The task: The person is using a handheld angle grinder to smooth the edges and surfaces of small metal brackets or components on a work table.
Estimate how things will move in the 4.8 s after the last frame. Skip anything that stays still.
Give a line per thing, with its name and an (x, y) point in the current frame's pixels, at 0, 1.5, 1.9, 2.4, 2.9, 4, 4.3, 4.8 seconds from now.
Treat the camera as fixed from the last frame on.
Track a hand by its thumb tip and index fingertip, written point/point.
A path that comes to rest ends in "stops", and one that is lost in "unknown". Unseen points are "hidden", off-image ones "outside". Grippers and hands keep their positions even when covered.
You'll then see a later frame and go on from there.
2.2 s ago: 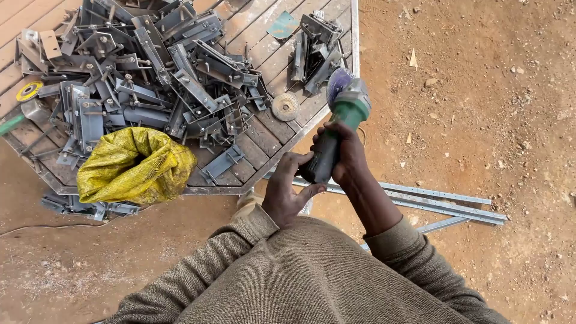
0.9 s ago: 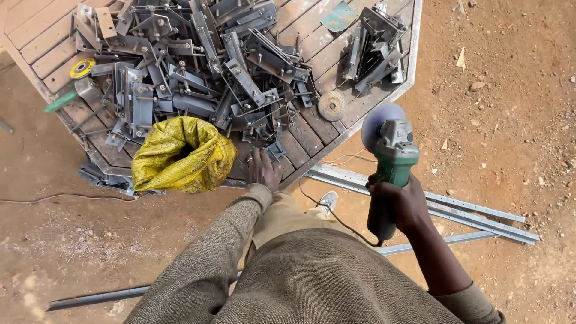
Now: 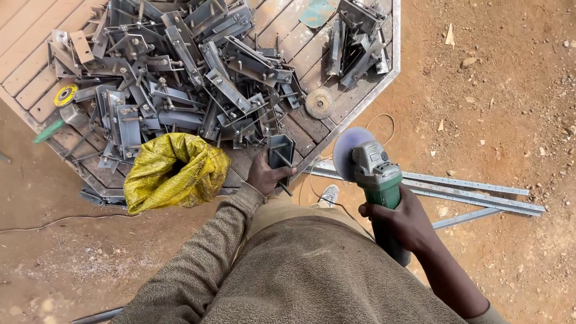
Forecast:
gray metal bracket with bolts: (281, 157) (319, 177) (318, 175) (319, 173) (322, 173) (303, 167) stops
left hand: (292, 170)/(281, 151) (335, 187)/(322, 165) (334, 185)/(322, 165) (334, 184)/(321, 163) (334, 184)/(323, 161) (299, 162)/(300, 154) stops
right hand: (363, 212)/(376, 198) (359, 218)/(370, 200) (358, 219)/(369, 199) (357, 218)/(368, 198) (361, 211)/(374, 191) (361, 221)/(371, 199) (362, 222)/(371, 198) (359, 225)/(369, 200)

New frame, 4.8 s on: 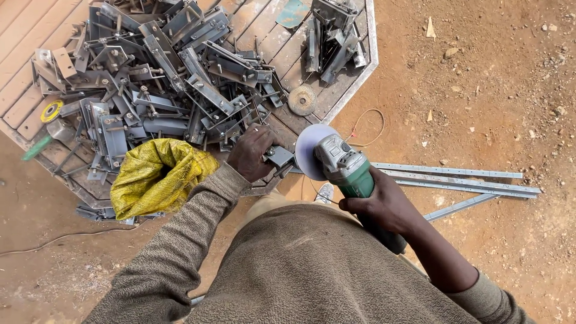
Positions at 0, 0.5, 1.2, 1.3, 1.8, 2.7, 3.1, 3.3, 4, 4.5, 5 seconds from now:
green angle grinder: (356, 184) (360, 184) (359, 179) (359, 177) (356, 178) (351, 174) (346, 169) (350, 168) (344, 173) (353, 180) (372, 177)
gray metal bracket with bolts: (279, 157) (269, 150) (270, 137) (272, 139) (275, 144) (268, 146) (264, 142) (245, 129) (263, 134) (271, 137) (281, 135)
left hand: (276, 160)/(278, 148) (271, 145)/(269, 142) (277, 127)/(272, 126) (282, 130)/(276, 127) (280, 132)/(276, 131) (278, 149)/(272, 139) (274, 154)/(267, 138) (265, 127)/(253, 123) (265, 116)/(263, 116) (278, 119)/(276, 122) (281, 114)/(283, 115)
right hand: (338, 212)/(348, 188) (344, 210)/(353, 189) (343, 206)/(345, 189) (344, 203)/(344, 187) (341, 203)/(342, 187) (338, 196)/(343, 182) (332, 197)/(339, 178) (334, 193)/(344, 177) (330, 193)/(345, 168) (338, 200)/(355, 177) (360, 196)/(370, 170)

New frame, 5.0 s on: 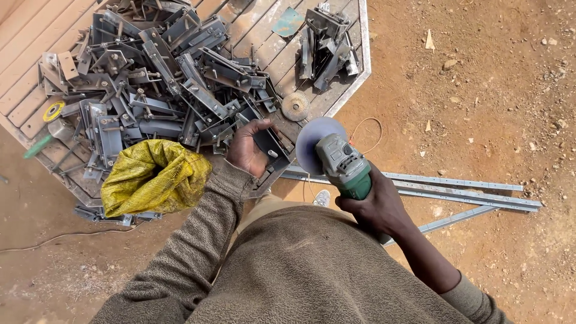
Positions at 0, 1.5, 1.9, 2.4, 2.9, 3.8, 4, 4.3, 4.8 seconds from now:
green angle grinder: (353, 182) (370, 177) (366, 189) (356, 192) (349, 194) (347, 187) (347, 185) (345, 182) (344, 178)
gray metal bracket with bolts: (266, 140) (258, 108) (271, 99) (271, 93) (269, 94) (265, 91) (264, 90) stops
left hand: (267, 119)/(269, 120) (238, 84)/(249, 88) (254, 80)/(263, 81) (254, 97)/(251, 84) (251, 103)/(247, 88) (249, 103)/(245, 88) (248, 101)/(243, 85) stops
right hand: (340, 201)/(352, 176) (353, 201)/(366, 177) (358, 222)/(358, 190) (345, 230)/(342, 195) (337, 232)/(333, 197) (336, 221)/(332, 186) (334, 221)/(330, 185) (334, 218)/(329, 184) (332, 213)/(327, 178)

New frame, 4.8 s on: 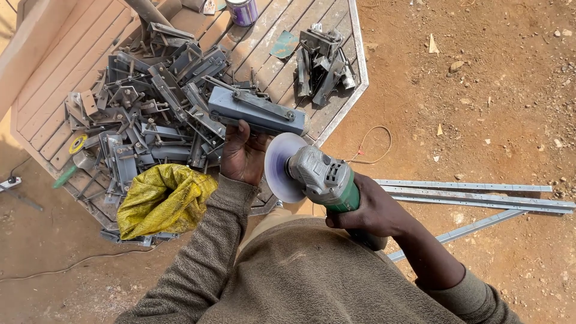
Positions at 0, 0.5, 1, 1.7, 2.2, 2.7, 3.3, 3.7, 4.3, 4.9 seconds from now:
green angle grinder: (339, 193) (336, 202) (346, 193) (336, 183) (341, 188) (345, 192) (348, 186) (352, 192) (350, 199) (348, 211)
gray metal bracket with bolts: (256, 112) (241, 107) (248, 113) (260, 141) (261, 148) (256, 142) (266, 143) (266, 139) (260, 129) (246, 125)
left hand: (244, 124)/(237, 109) (229, 121)/(219, 104) (229, 117)/(225, 105) (245, 133)/(245, 127) (254, 139)/(250, 132) (248, 134)/(246, 128) (255, 143)/(251, 116) (252, 142)/(248, 110) (243, 133)/(242, 111) (220, 121)/(220, 118)
right hand: (329, 229)/(324, 194) (331, 244)/(324, 212) (337, 231)/(335, 199) (322, 214)/(328, 187) (326, 216)/(340, 183) (330, 220)/(337, 192) (339, 221)/(337, 197) (346, 223)/(339, 203) (343, 235)/(339, 212) (339, 246)/(346, 217)

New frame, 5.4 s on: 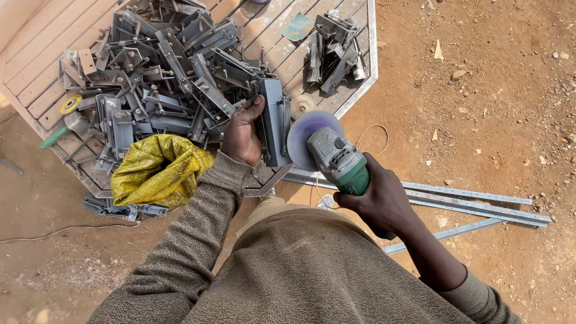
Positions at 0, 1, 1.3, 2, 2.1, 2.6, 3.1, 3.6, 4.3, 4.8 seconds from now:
green angle grinder: (349, 176) (347, 162) (350, 157) (338, 107) (332, 99) (299, 106) (294, 119) (297, 123) (298, 88) (282, 58)
gray metal bracket with bolts: (275, 122) (276, 123) (271, 119) (263, 149) (262, 151) (255, 163) (255, 163) (255, 163) (266, 156) (259, 156)
left hand: (262, 94)/(262, 95) (259, 97)/(262, 95) (251, 101)/(253, 102) (270, 149)/(260, 140) (289, 141)/(285, 129) (295, 168)/(290, 144) (294, 179)/(292, 160) (315, 166)/(310, 164) (273, 171)/(257, 161) (262, 156)/(258, 153)
right hand: (337, 197)/(352, 173) (334, 188)/(348, 165) (338, 184)/(353, 161) (331, 120)/(334, 118) (330, 102)/(331, 101) (306, 106)/(309, 107) (307, 123)/(308, 124) (300, 140)/(303, 141) (297, 119)/(316, 104) (288, 81)/(298, 62)

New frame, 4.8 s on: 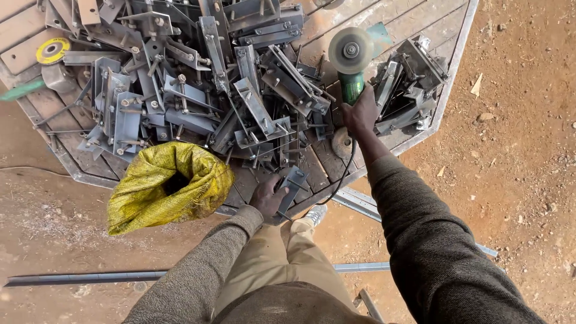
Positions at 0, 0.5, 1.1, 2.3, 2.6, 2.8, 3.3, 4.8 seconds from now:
green angle grinder: (353, 88) (350, 88) (354, 87) (340, 89) stops
gray metal bracket with bolts: (288, 192) (278, 190) (243, 218) (141, 194) (143, 211) (139, 212) (148, 259) (133, 278)
yellow woven sack: (169, 186) (169, 186) (169, 186) (163, 189) (188, 181) (196, 176) (180, 189) (217, 169)
left hand: (289, 186)/(283, 177) (292, 195)/(290, 178) (265, 212)/(261, 198) (154, 176)/(155, 166) (153, 194)/(162, 187) (153, 197)/(162, 195) (153, 257)/(158, 252) (144, 274)/(151, 261)
right hand: (343, 107)/(362, 88) (337, 104)/(366, 79) (345, 118)/(360, 95) (159, 241)/(170, 225) (196, 202)/(207, 202) (199, 199)/(209, 198) (179, 224)/(185, 220) (224, 180)/(229, 180)

